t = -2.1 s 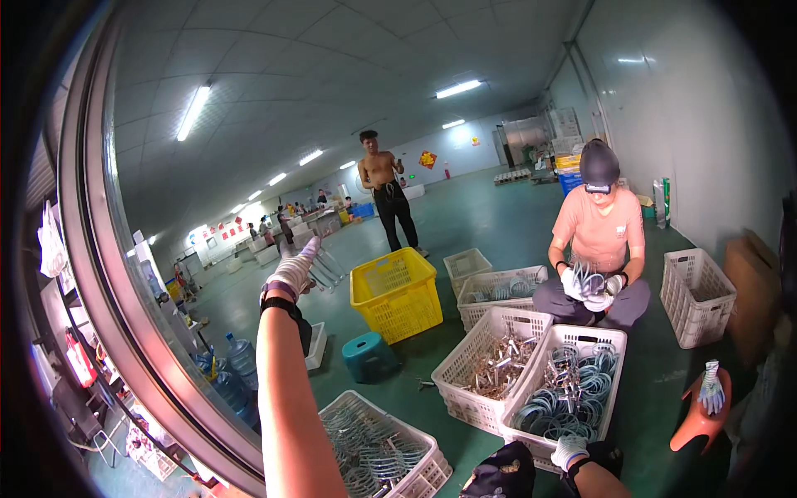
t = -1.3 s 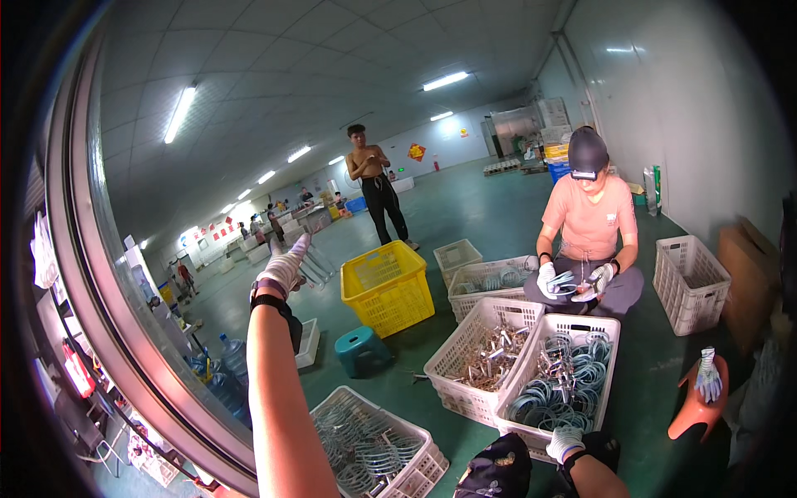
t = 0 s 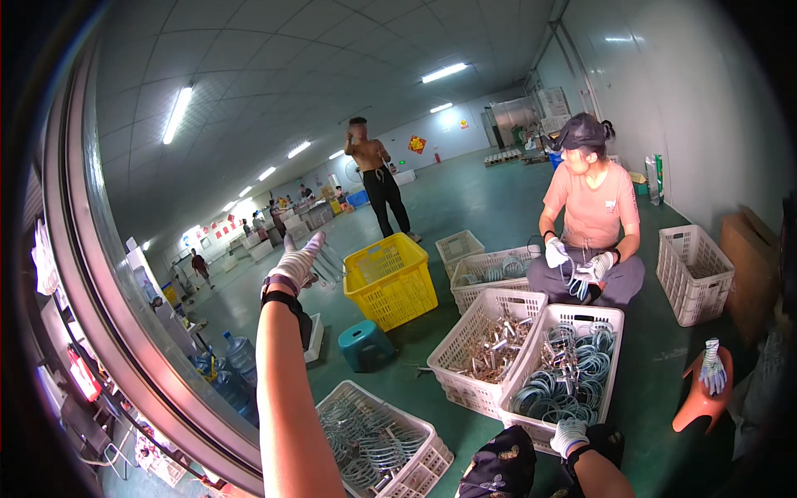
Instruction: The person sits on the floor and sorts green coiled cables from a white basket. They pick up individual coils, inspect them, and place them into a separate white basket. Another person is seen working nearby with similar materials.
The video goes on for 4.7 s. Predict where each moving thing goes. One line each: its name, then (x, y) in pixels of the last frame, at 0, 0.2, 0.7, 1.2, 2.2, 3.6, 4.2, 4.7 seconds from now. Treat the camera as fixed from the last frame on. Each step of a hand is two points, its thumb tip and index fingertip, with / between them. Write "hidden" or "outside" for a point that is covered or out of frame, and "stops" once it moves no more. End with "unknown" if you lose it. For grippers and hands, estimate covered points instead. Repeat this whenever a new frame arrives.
green ring coil assembly on metal bracket: (324, 265) (313, 270) (512, 446) (496, 463) (534, 341) (534, 366) (546, 369) (541, 367)
green ring coil: hidden hidden hidden hidden hidden (575, 335) (558, 371) (550, 366)
left hand: (322, 234)/(293, 239) (322, 248)/(295, 241) (483, 431)/(515, 433) (468, 442)/(501, 446) (494, 307)/(538, 318) (506, 346)/(536, 353) (534, 365)/(539, 356) (526, 356)/(533, 351)
right hand: (554, 438)/(564, 427) (549, 439)/(559, 428) (549, 439)/(561, 426) (550, 437)/(561, 425) (565, 412)/(566, 405) (593, 337)/(588, 338) (574, 363)/(569, 359) (568, 362)/(563, 364)

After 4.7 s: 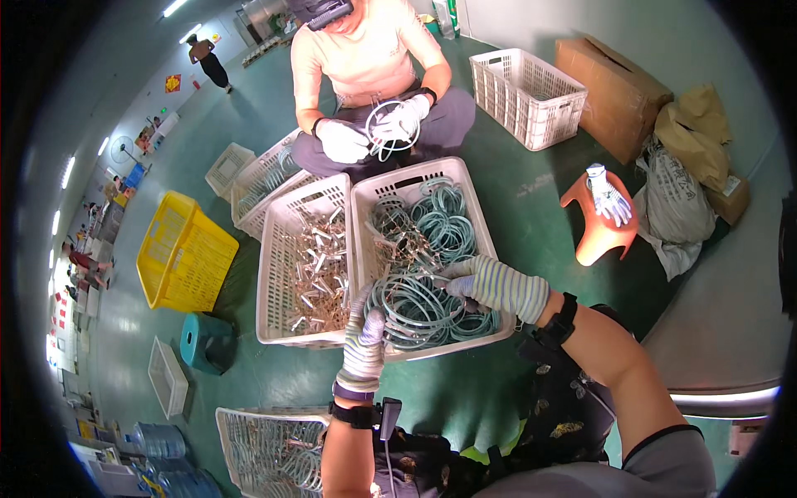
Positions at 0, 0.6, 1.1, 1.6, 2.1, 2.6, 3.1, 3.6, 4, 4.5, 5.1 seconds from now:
green ring coil assembly on metal bracket: (405, 310) (410, 314) (411, 316) (408, 316) (407, 315) (403, 313) (418, 312) (408, 307) (360, 294) (352, 303) (343, 305)
green ring coil: (417, 300) (420, 304) (433, 279) (425, 275) (420, 298) (416, 298) (423, 301) (414, 293) (361, 275) (346, 286) (333, 290)
left hand: (372, 314)/(375, 284) (383, 310)/(378, 280) (373, 313)/(389, 286) (375, 316)/(392, 289) (383, 318)/(384, 287) (380, 312)/(374, 282) (380, 311)/(396, 289) (377, 313)/(381, 284) (311, 307)/(349, 282) (307, 324)/(339, 294) (302, 327)/(333, 293)
right hand: (443, 283)/(435, 285) (449, 290)/(438, 288) (451, 269)/(441, 262) (448, 264)/(437, 257) (448, 280)/(441, 277) (443, 296)/(431, 287) (440, 295)/(431, 287) (451, 254)/(446, 246) (448, 300)/(447, 299) (451, 320)/(452, 313) (445, 320)/(448, 310)

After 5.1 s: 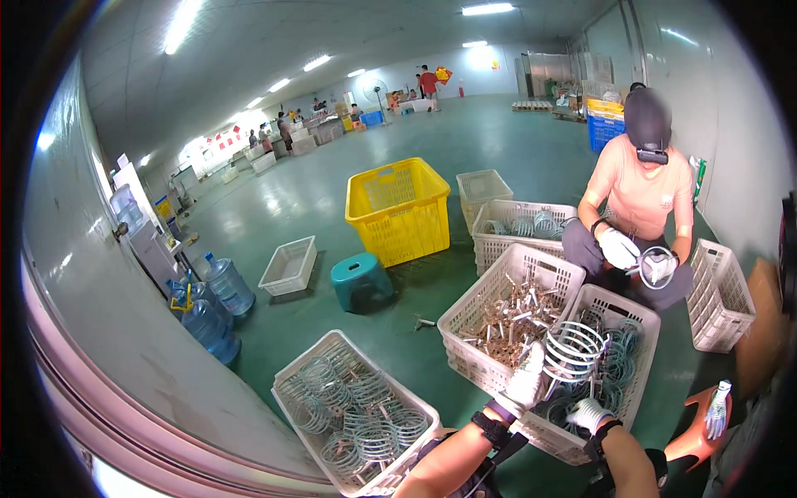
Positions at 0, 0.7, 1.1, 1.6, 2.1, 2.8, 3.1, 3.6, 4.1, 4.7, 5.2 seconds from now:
green ring coil assembly on metal bracket: (573, 352) (574, 362) (596, 385) (589, 386) (584, 380) stops
green ring coil: hidden (654, 351) (613, 374) (601, 379) (599, 376) (610, 374) (615, 366) (621, 363) (604, 372) stops
left hand: (540, 344)/(568, 341) (550, 342)/(570, 346) (594, 372)/(593, 359) (589, 370)/(589, 358) (578, 364)/(580, 351) (583, 371)/(582, 347) (587, 375)/(586, 351) (576, 363)/(579, 347) (582, 369)/(584, 351) stops
right hand: (574, 421)/(578, 417) (646, 359)/(643, 352) (632, 368)/(628, 362) (623, 375)/(617, 371) (618, 378)/(612, 374) (629, 372)/(625, 368) (634, 363)/(632, 356) (634, 366)/(628, 360) (623, 369)/(618, 363) (620, 374)/(615, 368) (622, 376)/(618, 368)

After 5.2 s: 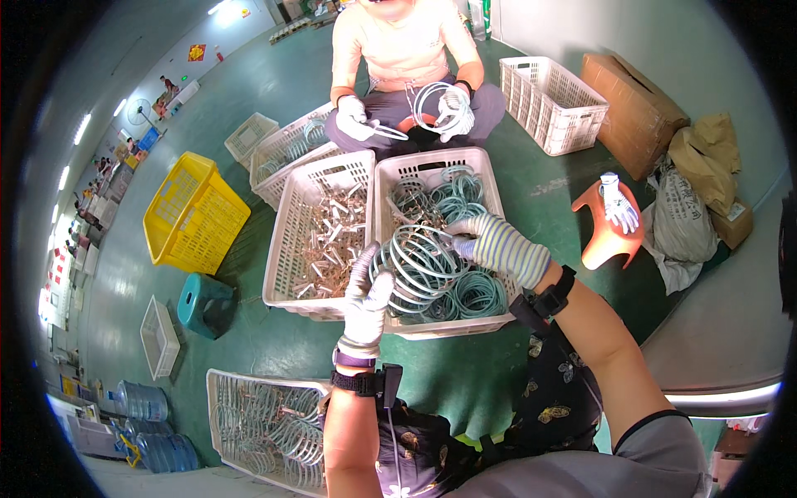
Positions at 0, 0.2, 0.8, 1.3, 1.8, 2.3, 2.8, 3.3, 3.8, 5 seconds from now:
green ring coil assembly on metal bracket: (412, 270) (413, 268) (419, 268) (418, 261) (282, 300) (288, 454) (271, 441) stops
green ring coil: (427, 253) (426, 251) (428, 250) (427, 247) (270, 281) hidden hidden hidden hidden hidden
metal bracket with prongs: hidden hidden hidden hidden (442, 250) (442, 250) (442, 250) (442, 250) (442, 250) (394, 279)
left hand: (389, 277)/(375, 248) (390, 275)/(376, 246) (391, 275)/(382, 248) (397, 273)/(382, 248) (241, 333)/(265, 300) (242, 456)/(246, 446) (236, 451)/(231, 447) (370, 265)/(365, 250) (386, 255)/(398, 247) (365, 271)/(362, 245)
right hand: (452, 246)/(443, 237) (450, 248)/(440, 241) (449, 230)/(445, 227) (461, 221)/(455, 208) (464, 250)/(454, 236) (457, 283)/(448, 275) (457, 290)/(448, 276) (477, 258)/(477, 248) (437, 269)/(439, 275) (477, 282)/(476, 276)

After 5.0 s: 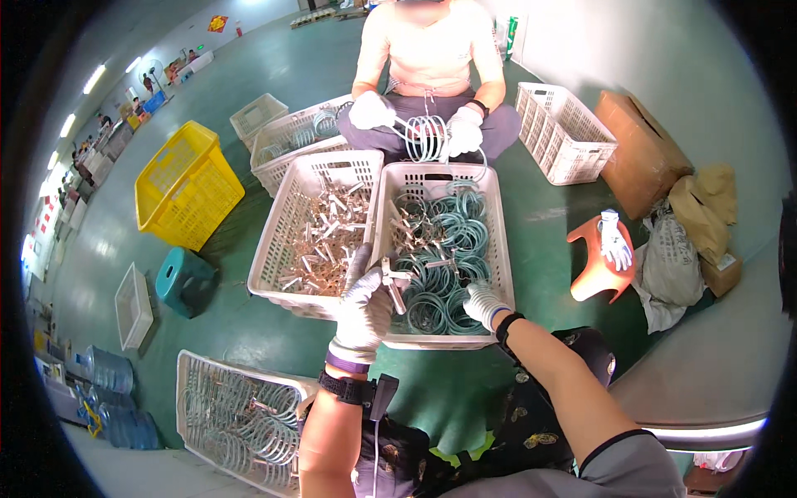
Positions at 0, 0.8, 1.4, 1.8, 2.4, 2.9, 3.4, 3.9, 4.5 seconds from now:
metal bracket with prongs: (394, 284) (396, 283) (388, 280) (428, 298) (419, 309) (420, 307) (429, 310) (419, 309) (416, 307)
green ring coil: hidden (465, 287) (464, 244) (457, 250) (432, 273) (438, 270) (445, 276) (432, 282) (435, 281)
left hand: (377, 273)/(373, 245) (376, 283)/(367, 253) (388, 284)/(362, 253) (431, 298)/(417, 255) (353, 271)/(413, 258) (369, 268)/(426, 271) (413, 277)/(435, 271) (416, 278)/(412, 263) (401, 273)/(417, 258)
right hand: (473, 299)/(472, 293) (473, 271)/(479, 268) (484, 247)/(473, 238) (471, 230)/(459, 221) (444, 263)/(433, 258) (446, 257)/(433, 250) (458, 252)/(448, 247) (452, 270)/(442, 269) (448, 264)/(436, 273)

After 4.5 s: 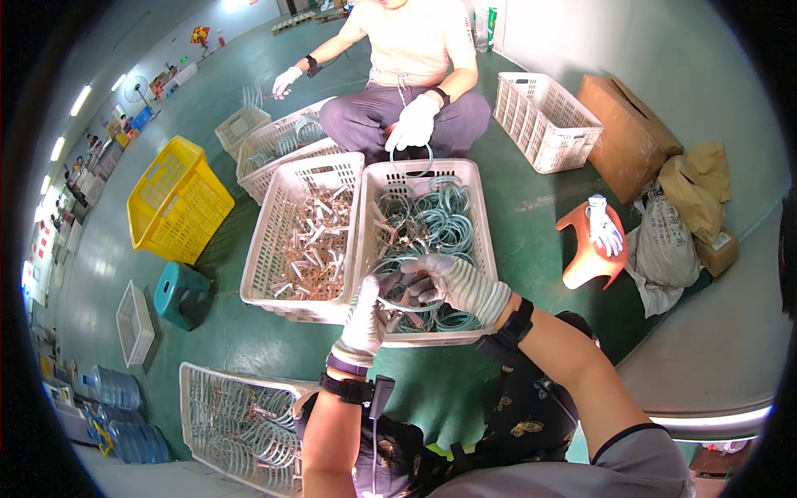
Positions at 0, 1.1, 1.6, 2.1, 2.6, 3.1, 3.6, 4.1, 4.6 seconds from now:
metal bracket with prongs: (397, 308) (393, 293) (359, 287) (354, 290) (363, 292) (358, 296) (339, 303) (361, 313) (396, 305)
green ring coil: (406, 283) (398, 279) (364, 277) (359, 279) (368, 282) (364, 284) (342, 290) (352, 293) (394, 296)
green ring coil: hidden hidden hidden hidden hidden hidden hidden (412, 287) (421, 250)
left hand: (369, 279)/(388, 261) (377, 275)/(374, 259) (342, 276)/(336, 255) (337, 279)/(332, 258) (346, 279)/(338, 257) (342, 280)/(338, 261) (317, 289)/(316, 270) (309, 283)/(355, 266) (353, 289)/(381, 263)
right hand: (417, 265)/(407, 274) (426, 272)/(404, 292) (449, 277)/(453, 274) (452, 301)/(454, 299) (446, 315)/(444, 314) (441, 311)/(445, 308) (431, 301)/(438, 296) (413, 297)/(412, 296) (439, 253)/(430, 235)

